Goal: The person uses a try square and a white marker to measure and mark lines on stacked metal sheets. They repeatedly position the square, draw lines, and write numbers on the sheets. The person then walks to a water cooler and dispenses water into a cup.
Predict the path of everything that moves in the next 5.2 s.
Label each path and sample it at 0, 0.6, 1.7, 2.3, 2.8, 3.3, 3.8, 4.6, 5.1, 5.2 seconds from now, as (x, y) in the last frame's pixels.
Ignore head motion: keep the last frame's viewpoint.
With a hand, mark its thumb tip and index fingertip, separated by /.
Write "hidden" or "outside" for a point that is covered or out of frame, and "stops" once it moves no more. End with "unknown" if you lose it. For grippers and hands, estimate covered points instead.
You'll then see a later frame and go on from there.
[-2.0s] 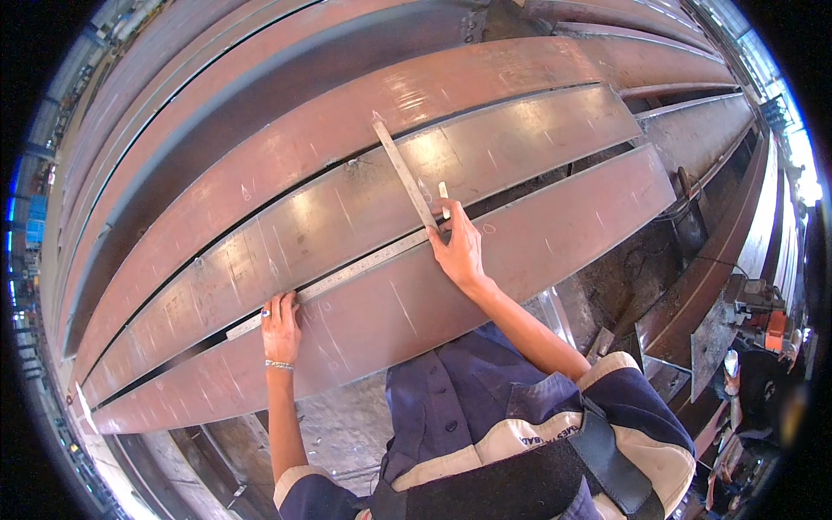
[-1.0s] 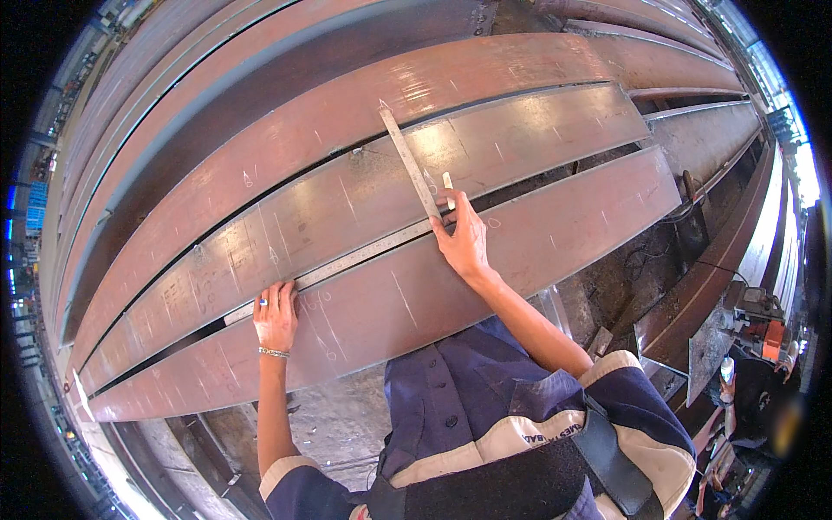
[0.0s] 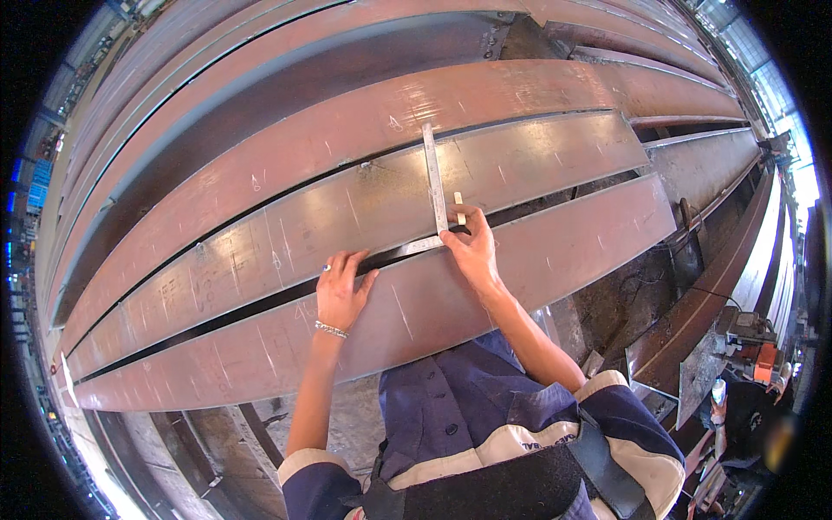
L-shaped metal try square: (413, 247) (410, 247) (385, 255) stops
white chalk marker: (459, 207) (474, 204) (428, 213) (423, 216) (422, 217) (425, 219) stops
left hand: (374, 272)/(363, 253) (369, 259)/(381, 268) (338, 262)/(345, 275) (334, 269)/(337, 277) (329, 268)/(335, 278) (332, 271)/(335, 281) (334, 275)/(335, 284) (335, 275)/(333, 286) (338, 273)/(324, 290) (340, 271)/(323, 291)
right hand: (444, 233)/(455, 208) (462, 221)/(466, 198) (433, 247)/(430, 231) stops

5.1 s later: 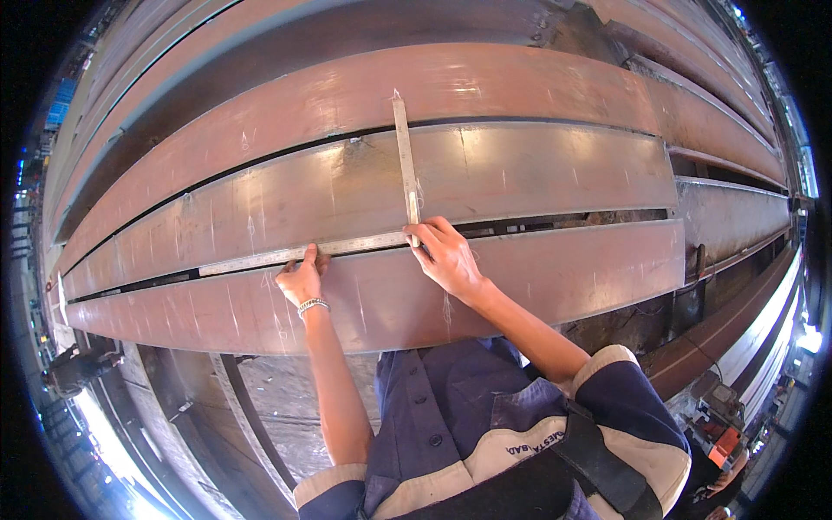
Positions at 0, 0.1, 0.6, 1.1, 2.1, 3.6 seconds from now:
white chalk marker: (413, 212) (414, 211) (415, 211) (416, 205) (418, 204) (411, 131)
left hand: (313, 244)/(300, 257) (316, 242)/(298, 257) (323, 241)/(291, 258) (322, 243)/(287, 259) (345, 244)/(277, 265) (350, 243)/(280, 267)
right hand: (413, 242)/(411, 232) (413, 241)/(411, 232) (414, 241)/(412, 231) (415, 238)/(415, 222) (416, 243)/(417, 222) (413, 153)/(415, 135)

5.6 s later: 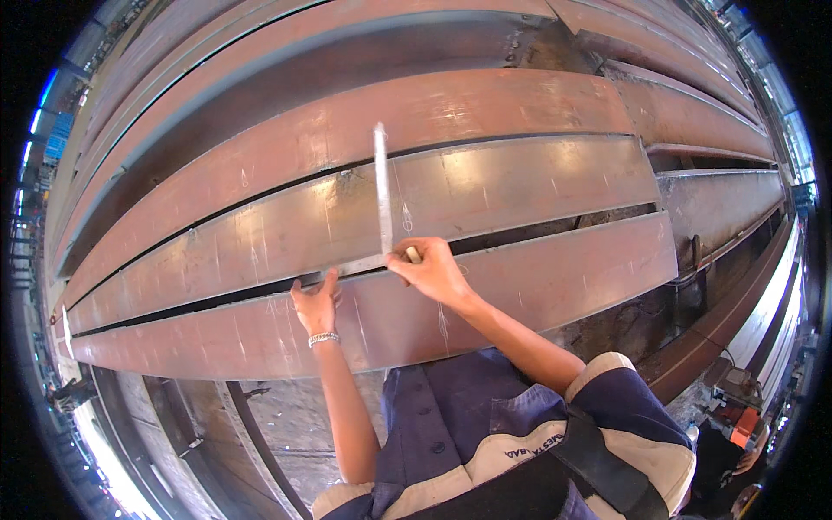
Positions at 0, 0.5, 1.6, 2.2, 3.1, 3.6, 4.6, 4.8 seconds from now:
L-shaped metal try square: (360, 265) (347, 246) (353, 276) (417, 292) (416, 289) (420, 287) stops
white chalk marker: (413, 255) hidden (739, 270) (446, 389) (443, 377) (445, 377) (447, 376) (458, 357)
left hand: (334, 267)/(298, 282) (279, 249)/(257, 236) (220, 317)/(194, 321) (382, 390)/(371, 384) (368, 357)/(368, 350) stops
right hand: (389, 260)/(392, 262) (368, 275)/(379, 266) (533, 250)/(556, 155) (430, 360)/(433, 363) (427, 349)/(426, 355) (429, 348)/(428, 352) (434, 347)/(429, 352) (447, 347)/(443, 352)

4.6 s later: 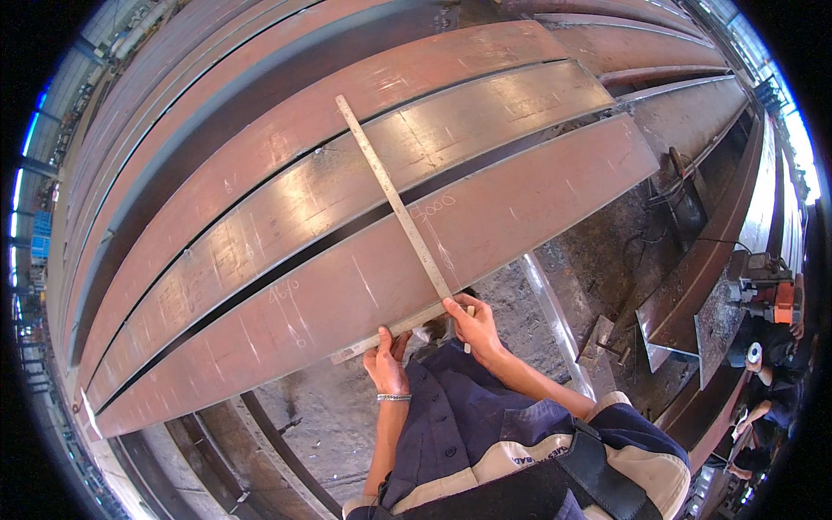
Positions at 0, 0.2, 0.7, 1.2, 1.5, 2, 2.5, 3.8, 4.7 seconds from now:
L-shaped metal try square: (419, 244) (418, 244) (418, 241) (418, 237) (421, 237) (409, 245) (419, 234) (547, 220) (551, 118)
white chalk marker: (469, 328) (474, 305) (417, 160) (374, 147) (393, 152) (430, 162) (535, 238) (558, 176) (613, 145)
left hand: (381, 327)/(390, 329) (381, 328)/(389, 328) (384, 326)/(388, 328) (386, 325)/(392, 328) (386, 326)/(395, 330) (369, 334)/(374, 331) (371, 325)/(376, 321) (415, 277)/(412, 270) (378, 247)/(410, 217)
right hand: (447, 299)/(444, 309) (460, 295)/(458, 306) (419, 159)/(421, 159) (378, 155)/(382, 152) (380, 163)/(385, 161) (435, 168)/(433, 160) (535, 232)/(542, 239) (544, 183)/(545, 145) (584, 137)/(595, 135)

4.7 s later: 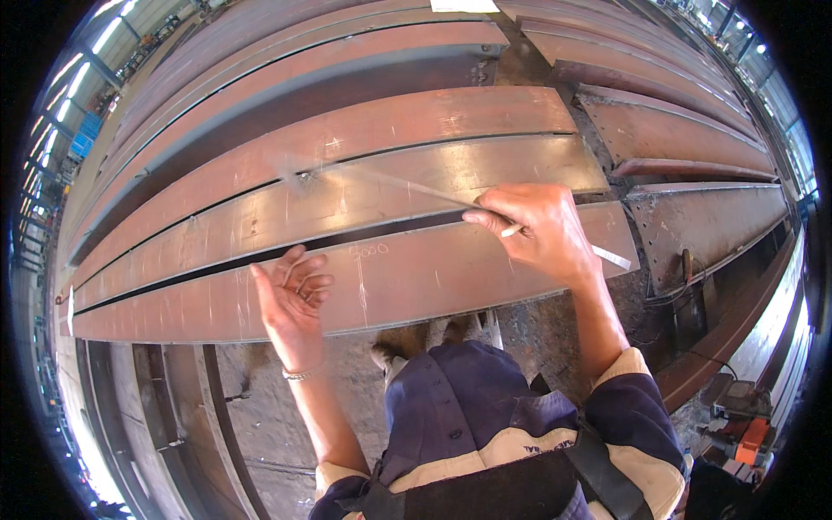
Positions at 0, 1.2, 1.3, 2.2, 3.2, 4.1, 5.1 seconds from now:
L-shaped metal try square: (439, 194) (406, 312) (398, 322) (383, 333) (386, 333) (389, 334) (448, 321)
white chalk marker: (511, 230) (462, 306) (480, 312) (464, 314) (462, 279) (436, 242) (547, 279)
left hand: (262, 265)/(305, 252) (354, 318)/(366, 314) (338, 327)/(349, 324) (332, 329)/(328, 328) (331, 329)/(333, 330) (333, 330)/(332, 331) (393, 321)/(391, 322)
right hand: (472, 217)/(493, 217) (441, 301)/(445, 323) (459, 304)/(459, 324) (457, 315)/(456, 330) (464, 279)/(461, 274) (437, 248)/(441, 246) (550, 279)/(546, 276)

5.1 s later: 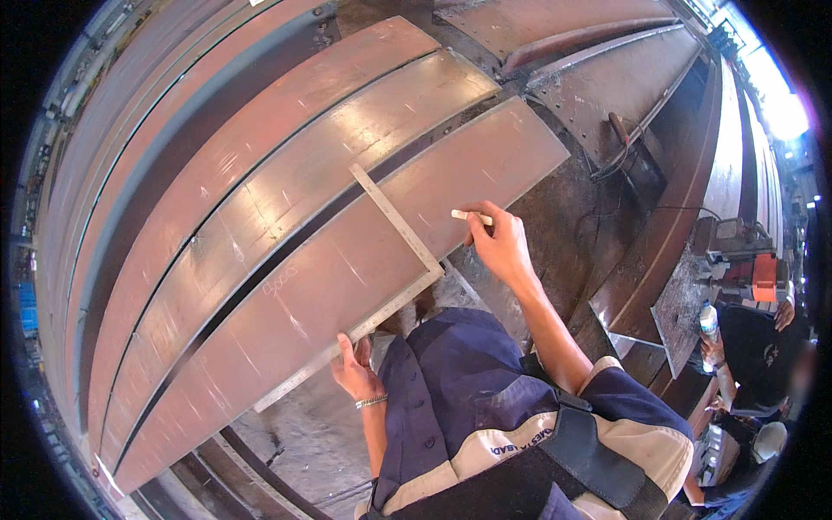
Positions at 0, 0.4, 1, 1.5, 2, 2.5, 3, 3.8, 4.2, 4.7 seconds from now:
L-shaped metal try square: (394, 304) (399, 300) (400, 301) (399, 302) (398, 301) (397, 302) (403, 291) (442, 257) (449, 256) (449, 261)
white chalk marker: (469, 217) (469, 219) (456, 218) (449, 220) (431, 213) (455, 218) (482, 223) (523, 198) (505, 170) (495, 164)
left hand: (341, 334)/(342, 332) (347, 328)/(352, 328) (343, 331)/(354, 331) (342, 330)/(354, 329) (343, 330)/(357, 329) (345, 329)/(356, 328) (352, 321)/(363, 326) (393, 287)/(398, 298) (397, 283)/(406, 288) (394, 288)/(406, 289)
right hand: (472, 216)/(467, 214) (472, 218)/(464, 213) (459, 217)/(452, 214) (451, 220)/(448, 220) (433, 217)/(430, 209) (416, 209)/(418, 208) (483, 227)/(480, 218) (527, 199)/(518, 192) (509, 171)/(501, 167) (498, 163)/(491, 162)

